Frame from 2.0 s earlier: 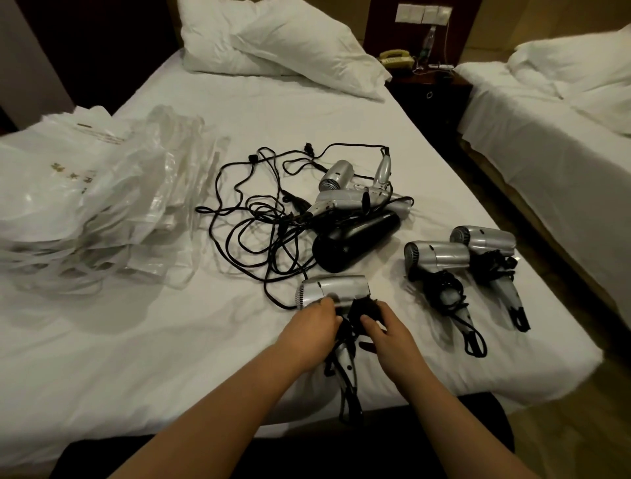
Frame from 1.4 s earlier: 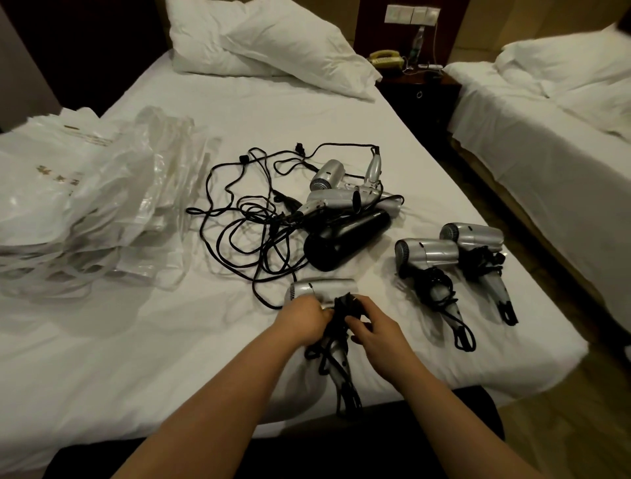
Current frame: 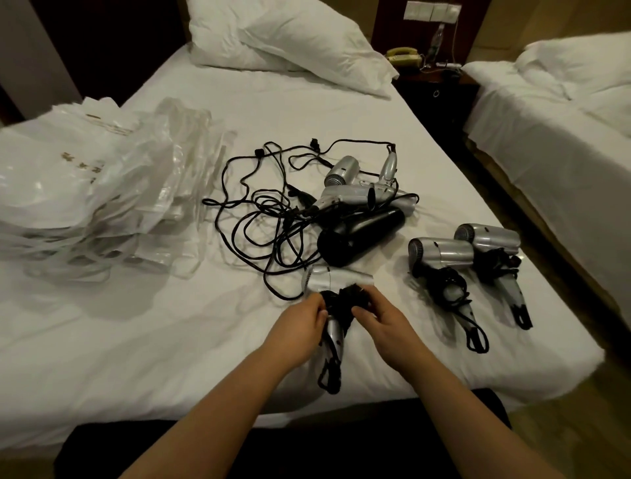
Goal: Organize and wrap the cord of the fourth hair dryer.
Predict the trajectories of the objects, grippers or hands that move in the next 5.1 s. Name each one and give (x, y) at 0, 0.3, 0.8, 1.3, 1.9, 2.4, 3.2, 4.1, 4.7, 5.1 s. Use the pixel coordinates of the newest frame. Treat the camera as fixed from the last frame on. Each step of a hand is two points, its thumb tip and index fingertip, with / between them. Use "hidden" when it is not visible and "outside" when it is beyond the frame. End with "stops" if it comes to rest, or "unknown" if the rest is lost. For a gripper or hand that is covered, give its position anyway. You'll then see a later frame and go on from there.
silver hair dryer with black cord: (336, 289) (333, 286) (330, 288) (330, 290) (328, 297) (329, 296) (326, 291) (321, 290) (318, 284) (317, 283)
left hand: (325, 304)/(323, 310) (321, 291)/(322, 305) (319, 311)/(319, 307) (307, 317)/(313, 314) (304, 328)/(301, 321) (313, 318)/(310, 326) (308, 316)/(309, 314) (295, 333)/(296, 321) (296, 323)/(301, 311) (283, 318)/(284, 315)
right hand: (352, 304)/(344, 286) (335, 310)/(323, 289) (324, 327)/(315, 292) (353, 307)/(345, 295) (356, 312)/(349, 298) (358, 317)/(350, 302) (315, 328)/(305, 294) (298, 339)/(306, 317) (297, 328)/(308, 315) (289, 321)/(303, 314)

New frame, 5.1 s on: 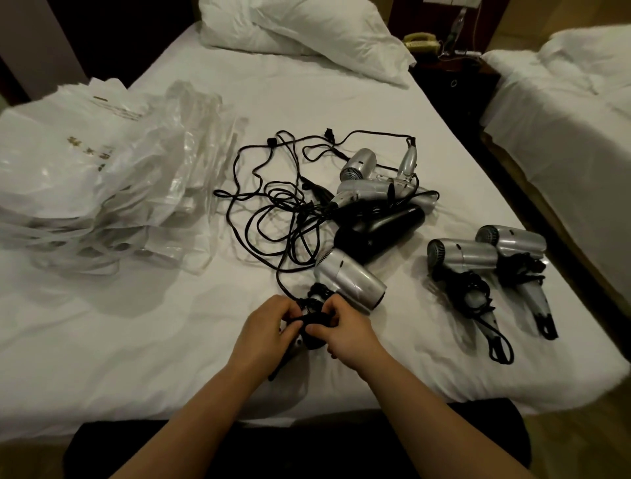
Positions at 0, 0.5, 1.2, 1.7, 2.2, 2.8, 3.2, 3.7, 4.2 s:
silver hair dryer with black cord: (335, 285) (336, 285) (336, 284) (338, 286) (337, 279) (330, 276) (338, 279) (364, 274) (364, 266)
left hand: (299, 321)/(301, 319) (297, 322)/(297, 320) (291, 311)/(290, 308) (306, 347)/(294, 311) (298, 314)/(299, 286) (290, 318)/(287, 313) (318, 339)/(323, 331) (358, 308)/(361, 299) (353, 298)/(356, 294)
right hand: (305, 325)/(320, 317) (303, 325)/(320, 318) (296, 316)/(312, 305) (294, 307)/(308, 312) (290, 300)/(291, 304) (307, 327)/(324, 317) (316, 310)/(332, 310) (363, 311)/(344, 313) (363, 308)/(344, 306)

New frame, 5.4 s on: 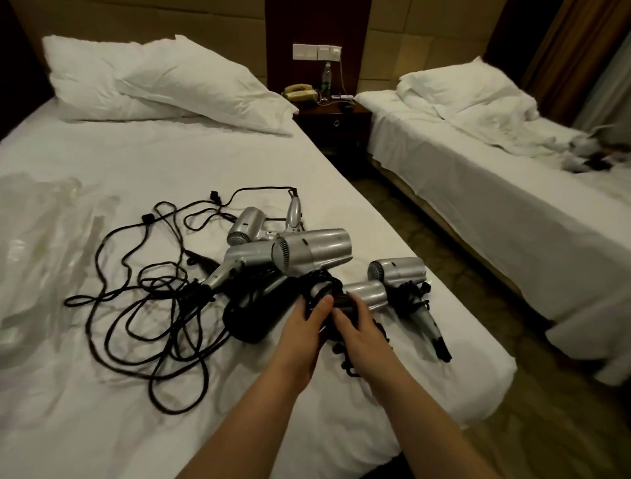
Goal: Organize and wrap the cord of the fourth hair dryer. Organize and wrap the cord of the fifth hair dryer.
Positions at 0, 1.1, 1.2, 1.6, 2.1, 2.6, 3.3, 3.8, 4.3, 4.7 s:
silver hair dryer with black cord: (313, 269) (343, 227) stops
gray-silver hair dryer with black cord: (242, 257) (242, 257) (242, 257) (242, 257) (245, 255) (205, 187) (90, 229) (169, 326) (174, 370) (215, 442)
left hand: (327, 300)/(332, 290) (334, 244)/(341, 257) (330, 254)/(337, 261) (241, 275)/(253, 269) (222, 273)/(214, 268) (198, 241)/(191, 253) (63, 282)/(77, 271) (155, 447)/(125, 367) outside/(117, 439) outside
right hand: (334, 305)/(340, 285) (372, 244)/(369, 237) (365, 251)/(358, 245) (269, 292)/(260, 281) (244, 288)/(241, 275) (230, 266)/(225, 259) (131, 462)/(170, 463) (187, 382)/(211, 374) (203, 370)/(210, 367) (180, 381)/(205, 378)

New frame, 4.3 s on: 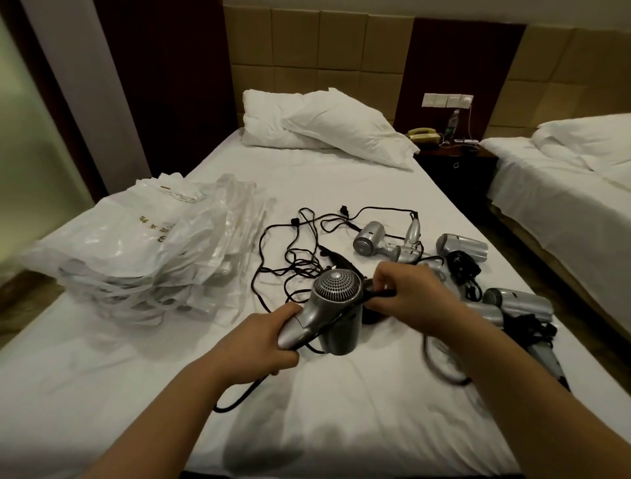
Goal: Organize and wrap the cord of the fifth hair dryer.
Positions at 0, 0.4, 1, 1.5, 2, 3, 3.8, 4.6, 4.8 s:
gray-silver hair dryer with black cord: (332, 306) (358, 358) (325, 237) (298, 225) (327, 228) (335, 331) (343, 279) (320, 303) (320, 318)
left hand: (295, 354)/(311, 323) (294, 392)/(327, 363) (316, 302)/(316, 273) (298, 277)/(292, 254) (316, 284)/(316, 259) (285, 337)/(317, 295) (320, 329)/(317, 277) (281, 325)/(289, 291) (288, 330)/(293, 296)
right hand: (365, 302)/(377, 295) (356, 299)/(374, 300) (336, 375)/(333, 382) (378, 310)/(364, 333) (361, 339)/(384, 292) (330, 290)/(341, 286) (322, 324)/(311, 346) (338, 327)/(327, 327) (338, 283)/(326, 290)

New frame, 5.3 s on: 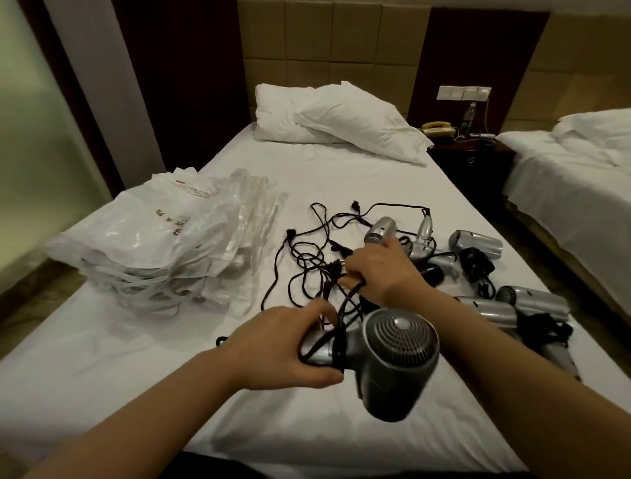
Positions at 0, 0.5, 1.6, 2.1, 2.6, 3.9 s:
gray-silver hair dryer with black cord: (385, 356) (336, 249) (380, 234) (336, 248) (340, 287) (354, 244)
left hand: (345, 377)/(340, 329) (310, 281)/(318, 258) (353, 255)/(361, 260) (318, 265)/(309, 272) (314, 305)/(314, 265) (315, 275)/(327, 255)
right hand: (338, 273)/(351, 274) (365, 308)/(357, 310) (340, 283)/(329, 294) (333, 345)/(310, 322) (335, 309)/(332, 305) (362, 328)/(356, 297)

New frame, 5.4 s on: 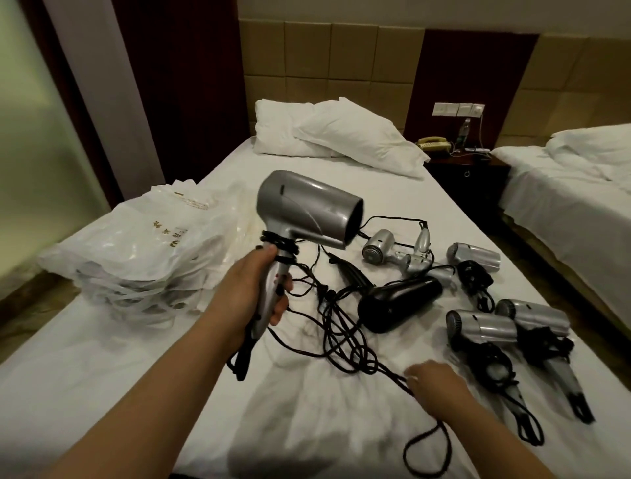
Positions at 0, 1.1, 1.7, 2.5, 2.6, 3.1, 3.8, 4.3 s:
gray-silver hair dryer with black cord: (294, 214) (328, 278) (353, 348) (374, 263) (364, 251) (317, 235) (331, 247) (330, 244)
left hand: (273, 246)/(291, 264) (294, 300)/(293, 266) (333, 358)/(326, 316) (321, 265)/(338, 284) (321, 254)/(333, 288) (284, 260)/(291, 263) (297, 270)/(297, 284) (307, 263)/(297, 269)
right hand: (410, 376)/(407, 387) (322, 368)/(315, 366) (322, 295)/(355, 293) (344, 324)/(335, 338) (335, 331)/(320, 344) (343, 379)/(348, 383) (410, 353)/(408, 336) (319, 387)/(309, 388)

